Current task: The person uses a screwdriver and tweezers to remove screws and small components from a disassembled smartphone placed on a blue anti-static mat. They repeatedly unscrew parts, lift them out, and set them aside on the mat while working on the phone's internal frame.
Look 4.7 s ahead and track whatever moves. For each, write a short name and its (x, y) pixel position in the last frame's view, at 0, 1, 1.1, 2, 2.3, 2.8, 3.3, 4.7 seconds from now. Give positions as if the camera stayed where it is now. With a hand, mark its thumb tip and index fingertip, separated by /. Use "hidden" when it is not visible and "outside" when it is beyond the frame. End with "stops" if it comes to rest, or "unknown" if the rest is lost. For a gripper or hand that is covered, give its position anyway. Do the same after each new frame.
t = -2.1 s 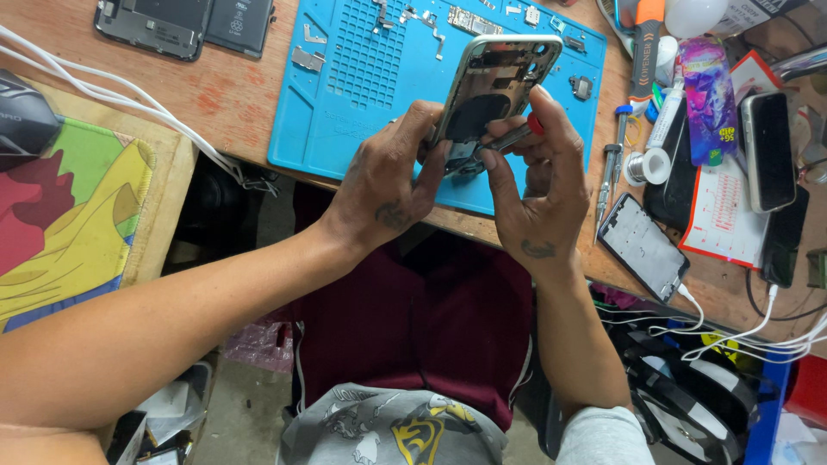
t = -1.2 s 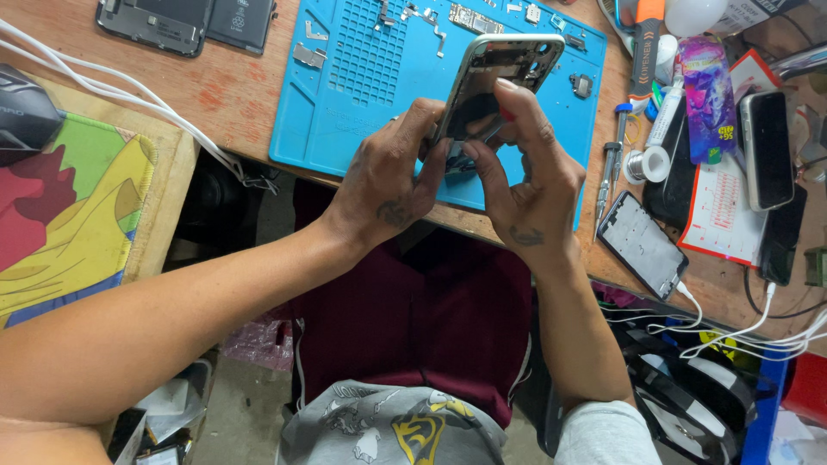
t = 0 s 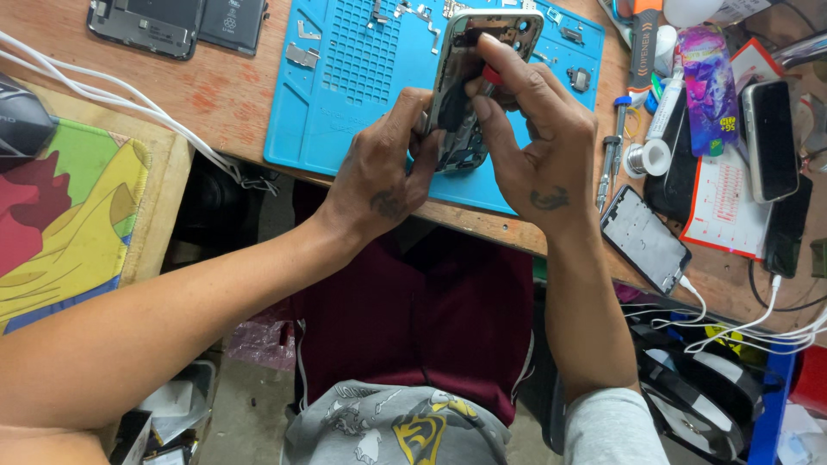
red-capped screwdriver: (481, 96) (491, 107) (493, 104) (538, 120) (561, 158) (536, 161) (535, 160) (526, 158)
right hand: (474, 106)/(489, 54) (475, 128)/(510, 57) (463, 128)/(507, 61) (520, 126)/(573, 69) (504, 133)/(526, 102) (491, 138)/(493, 126) (491, 133)/(488, 124) (487, 145)/(490, 137)

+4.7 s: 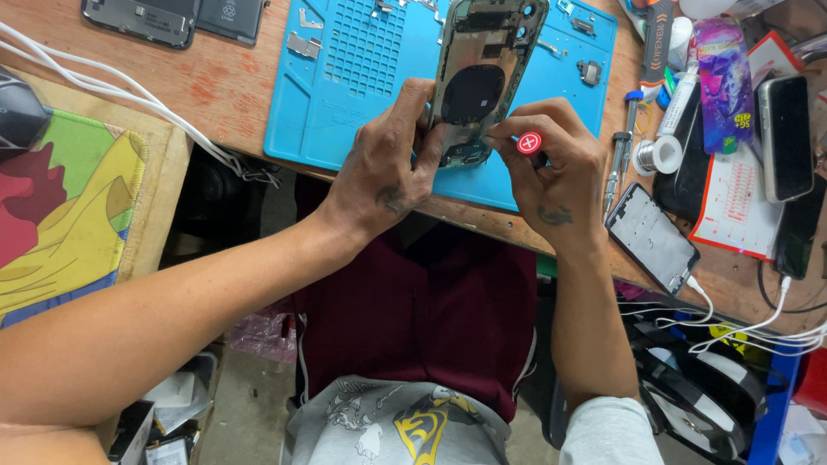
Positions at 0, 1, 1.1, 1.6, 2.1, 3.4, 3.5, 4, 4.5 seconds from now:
red-capped screwdriver: (535, 152) (582, 151) (591, 151) (537, 141) (532, 138) (526, 149) stops
right hand: (495, 138)/(498, 131) (565, 129)/(546, 143) (565, 130)/(552, 143) (494, 138)/(546, 108) (490, 137)/(539, 103) (496, 135)/(501, 130) stops

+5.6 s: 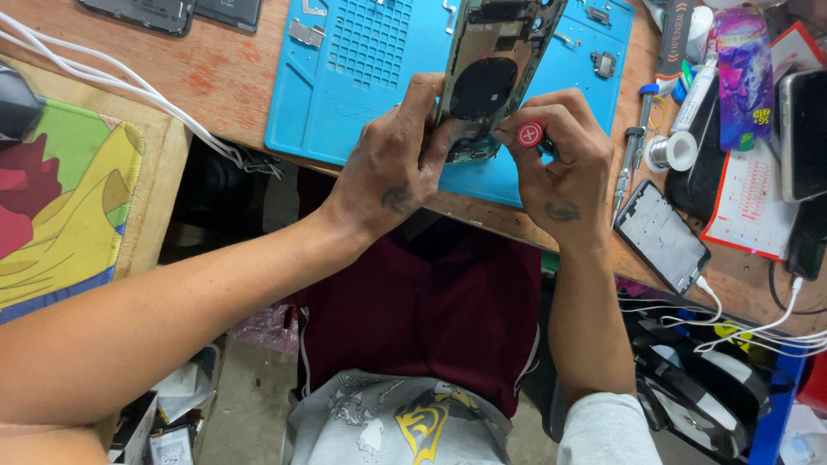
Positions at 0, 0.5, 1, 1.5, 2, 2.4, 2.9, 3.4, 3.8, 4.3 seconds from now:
red-capped screwdriver: (540, 142) (541, 142) (554, 141) (554, 143) (606, 141) (661, 124) (654, 100) (646, 95) stops
black charging port flex cable: (476, 145) (475, 143) (481, 142) (482, 142) (532, 139) (579, 126) (587, 120) (588, 116) stops
right hand: (504, 130)/(510, 122) (502, 127)/(509, 120) (513, 125)/(522, 123) (515, 127)/(520, 122) (568, 127)/(579, 130) (623, 116)/(632, 116) (628, 106)/(626, 90) (625, 93)/(626, 83) (626, 93)/(626, 83) (632, 87)/(628, 77)

